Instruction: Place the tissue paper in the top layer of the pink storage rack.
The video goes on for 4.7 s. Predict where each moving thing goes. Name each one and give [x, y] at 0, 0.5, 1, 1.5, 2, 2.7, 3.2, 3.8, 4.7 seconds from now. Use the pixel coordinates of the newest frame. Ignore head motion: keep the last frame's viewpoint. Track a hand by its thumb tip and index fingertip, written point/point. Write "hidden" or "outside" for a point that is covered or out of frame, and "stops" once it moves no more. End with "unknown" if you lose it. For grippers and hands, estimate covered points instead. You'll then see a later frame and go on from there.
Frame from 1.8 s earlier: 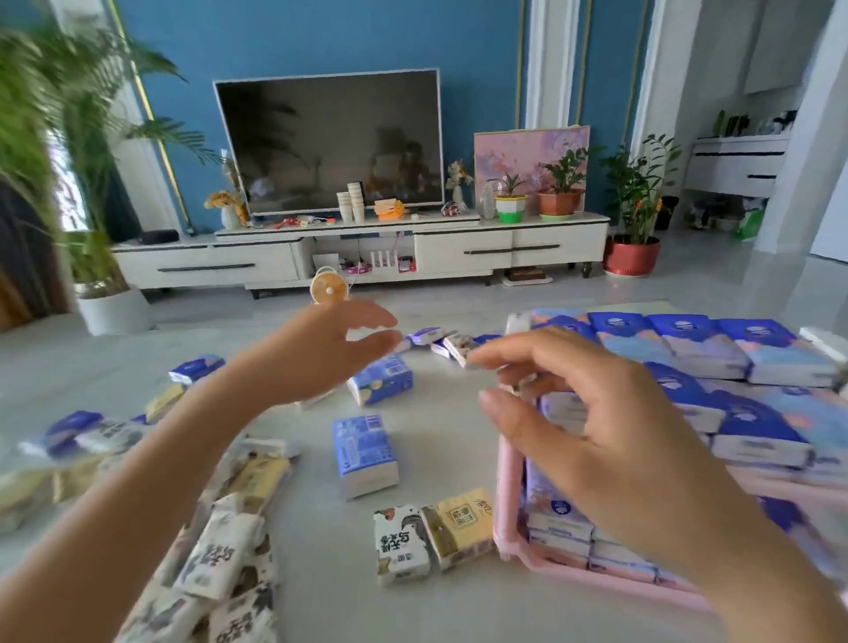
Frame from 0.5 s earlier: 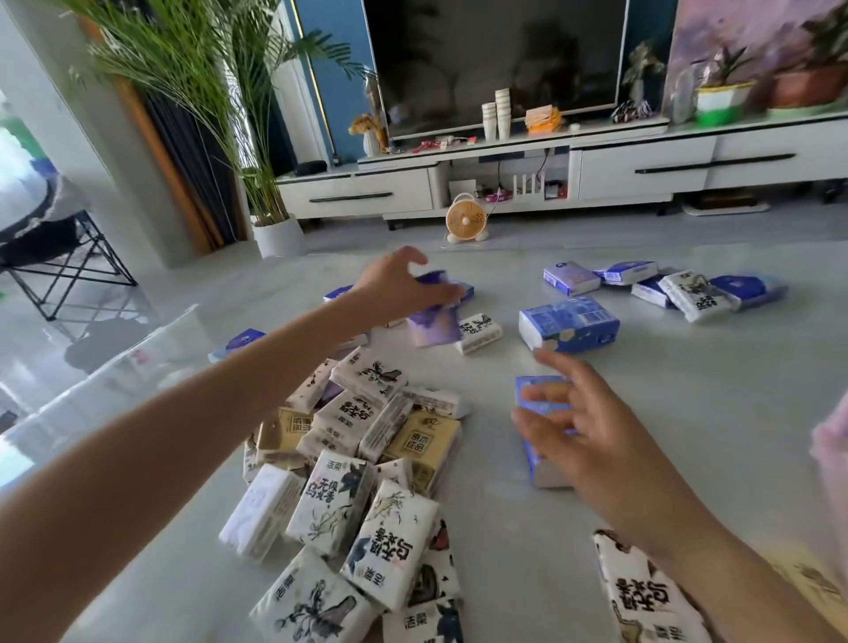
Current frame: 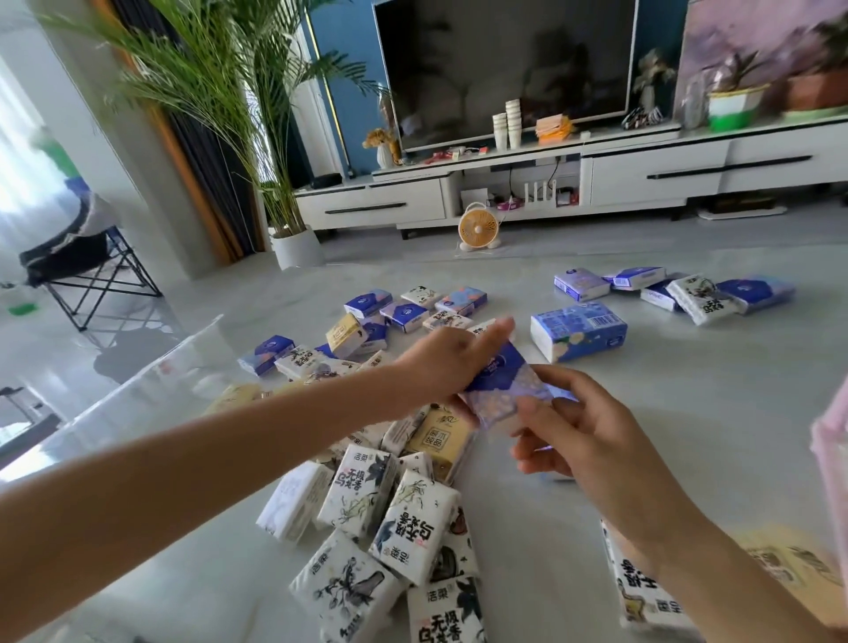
blue and purple floral tissue pack: [501, 384] [528, 372] hidden hidden hidden hidden hidden hidden hidden
left hand: [510, 314]/[491, 371] [387, 346]/[372, 349] [565, 204]/[583, 154] unknown
right hand: [515, 393]/[511, 369] [547, 401]/[538, 385] unknown

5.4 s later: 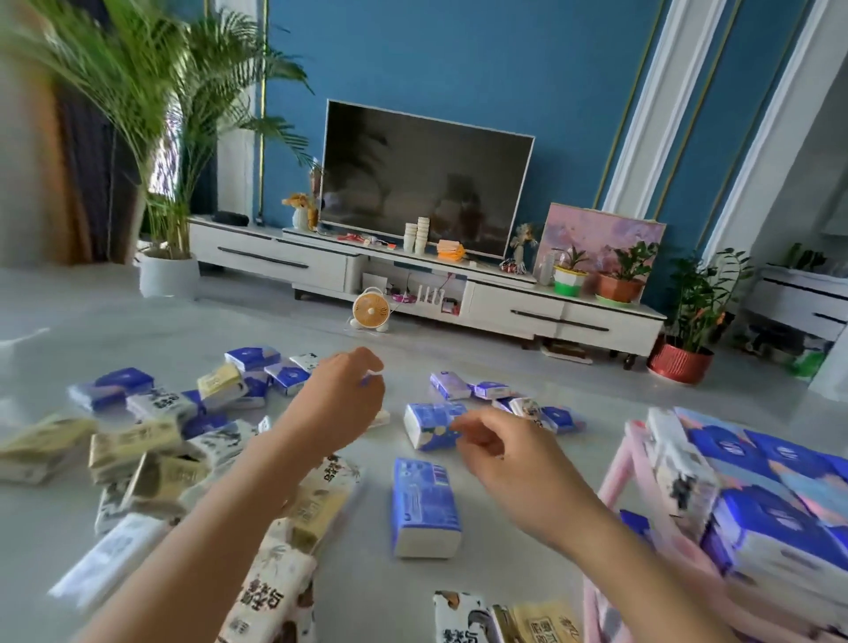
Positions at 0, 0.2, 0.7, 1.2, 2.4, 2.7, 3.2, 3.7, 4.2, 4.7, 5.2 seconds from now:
lavender floral tissue pack: [449, 384] [449, 384] [449, 384] [426, 386] [705, 330] [694, 358] [832, 396] [843, 466] [834, 460] [840, 471] [840, 471]
light blue and pink tissue pack: [492, 390] [492, 390] hidden hidden [761, 423] [773, 438] [773, 438] [764, 438] [761, 439] [746, 441] [746, 441]
left hand: [375, 372]/[383, 361] [382, 382]/[387, 371] [413, 400]/[421, 389] [396, 406]/[407, 396] [701, 283]/[703, 318] [695, 315]/[687, 351] [814, 326]/[781, 392] [760, 438]/[768, 401] [805, 454]/[776, 400] [458, 372]/[453, 382] [473, 379]/[477, 384]
right hand: [457, 434]/[437, 425] [449, 428]/[436, 421] [464, 372]/[485, 357] [420, 404]/[438, 388] [750, 367]/[779, 395] [758, 362]/[733, 348] outside/[811, 331] [847, 501]/[811, 428] [827, 491]/[793, 407] [454, 332]/[449, 306] [509, 398]/[522, 389]

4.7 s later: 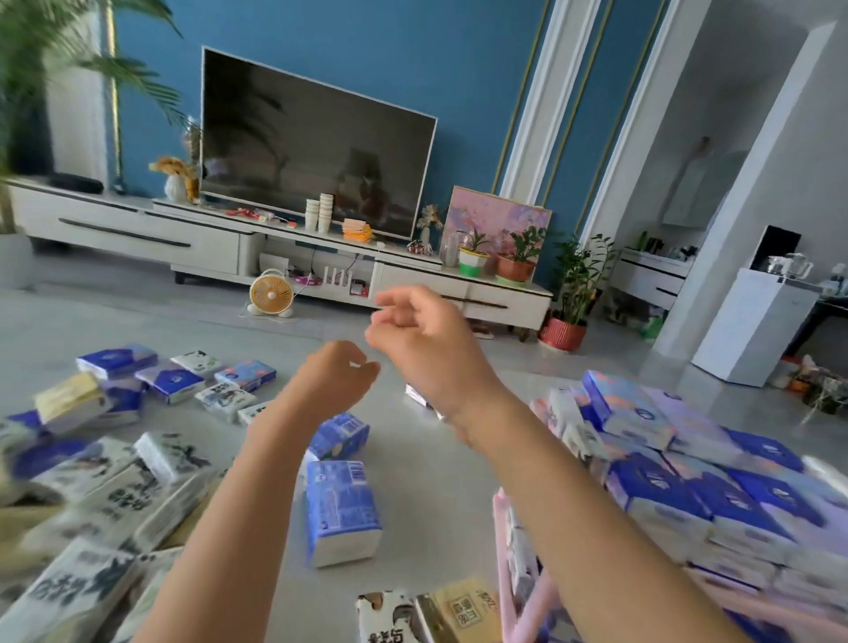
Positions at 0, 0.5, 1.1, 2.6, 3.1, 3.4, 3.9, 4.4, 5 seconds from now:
blue and purple Vinda tissue pack: [460, 393] [460, 393] [458, 397] [676, 258] [789, 344] [814, 377] outside outside outside
blue Vinda tissue pack: [423, 389] [423, 389] [423, 389] [738, 318] [792, 425] [778, 447] [831, 468] [792, 457] [738, 437]
left hand: [373, 366]/[368, 376] [389, 371]/[392, 375] [363, 382]/[370, 380] [663, 257]/[676, 300] [707, 300]/[735, 333] [746, 344]/[768, 370] [813, 373]/[824, 404] [773, 439]/[763, 419] [708, 377]/[705, 361]
right hand: [368, 329]/[361, 300] [424, 383]/[436, 372] [454, 407]/[472, 393] [657, 344]/[688, 256] [769, 453]/[737, 385] [771, 444]/[748, 340] outside/[798, 367] [836, 450]/[825, 392] [790, 431]/[754, 389]

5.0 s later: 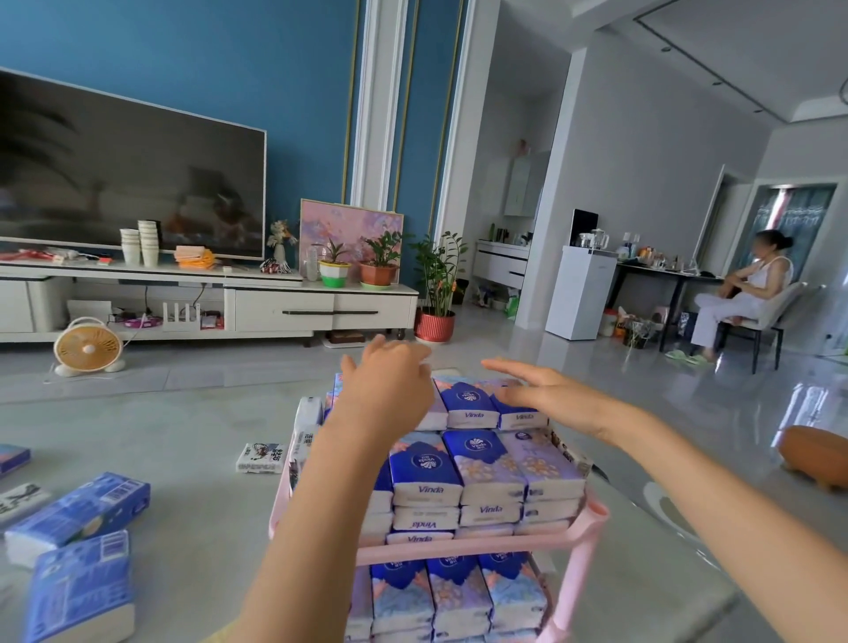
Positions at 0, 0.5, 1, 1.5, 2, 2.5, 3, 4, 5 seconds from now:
blue and purple Vinda tissue pack: outside outside outside outside outside outside outside [356, 465] [357, 449]
blue and purple floral tissue pack: hidden hidden hidden hidden hidden hidden hidden [300, 366] [430, 444]
left hand: [419, 358]/[428, 344] [418, 381]/[415, 366] [413, 399]/[413, 381] [79, 368]/[121, 356] outside outside outside [306, 352]/[295, 370] [369, 453]/[364, 408]
right hand: [488, 388]/[473, 358] [460, 371]/[451, 345] [444, 396]/[440, 370] [234, 421]/[224, 341] outside outside outside [336, 491]/[336, 430] [427, 467]/[410, 423]

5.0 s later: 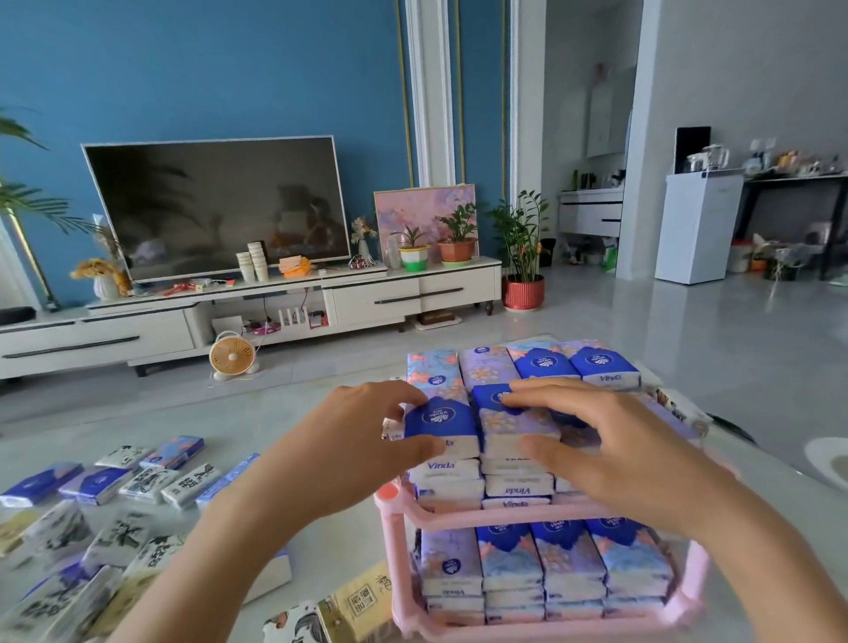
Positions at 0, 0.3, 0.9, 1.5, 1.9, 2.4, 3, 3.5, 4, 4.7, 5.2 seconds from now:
blue and pink Vinda tissue pack: hidden hidden hidden hidden outside outside [99, 396] [492, 333] [650, 354] [676, 409] [665, 405]
blue and purple Vinda tissue pack: [95, 483] [95, 483] [95, 483] [95, 483] [95, 483] [89, 487] [313, 401] [596, 406] [605, 421] [589, 411] [588, 412]
left hand: [451, 427]/[443, 384] [452, 426]/[444, 382] [452, 432]/[445, 380] [46, 591]/[31, 581] outside outside [165, 333]/[170, 332] [474, 306]/[474, 296] [617, 330]/[620, 349] [583, 421]/[598, 376] [587, 418]/[605, 373]
right hand: [510, 437]/[487, 395] [507, 432]/[484, 394] [509, 433]/[479, 395] [189, 580]/[162, 586] [87, 514]/[79, 491] [90, 507]/[101, 468] [302, 443]/[316, 390] [580, 420]/[595, 391] [630, 417]/[632, 339] [668, 426]/[671, 402] [697, 424]/[663, 391]

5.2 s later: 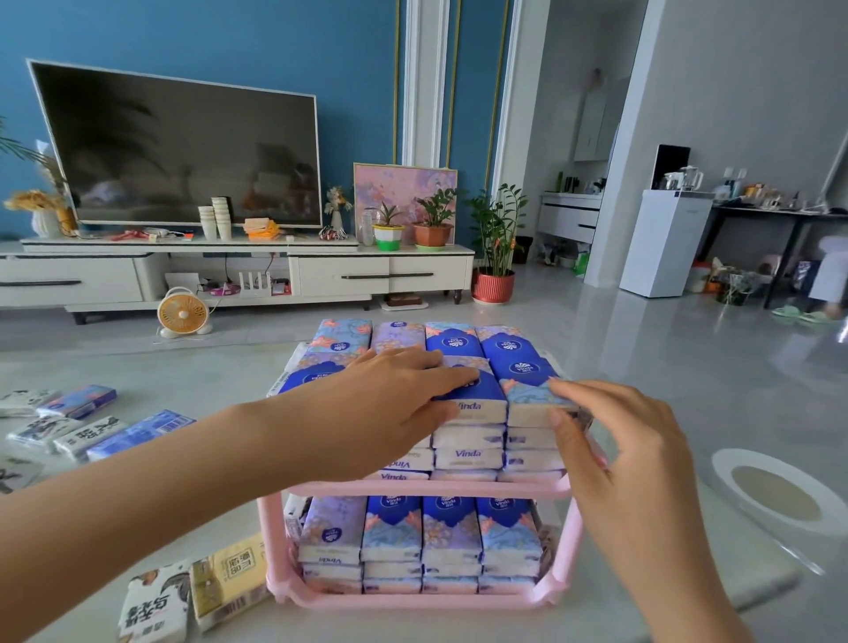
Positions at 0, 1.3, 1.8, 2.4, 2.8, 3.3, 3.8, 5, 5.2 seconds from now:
blue and purple Vinda tissue pack: outside outside outside outside outside outside outside [237, 273] [325, 311]
blue and pink Vinda tissue pack: outside outside outside outside outside outside outside [398, 266] [422, 301]
left hand: [466, 394]/[498, 354] [421, 357]/[408, 343] [291, 270]/[302, 262] outside outside outside outside [240, 258]/[225, 252] [329, 293]/[320, 287]
right hand: [566, 409]/[549, 377] [438, 340]/[441, 328] [396, 316]/[389, 301] outside outside outside outside [366, 300]/[376, 239] [394, 322]/[400, 269]

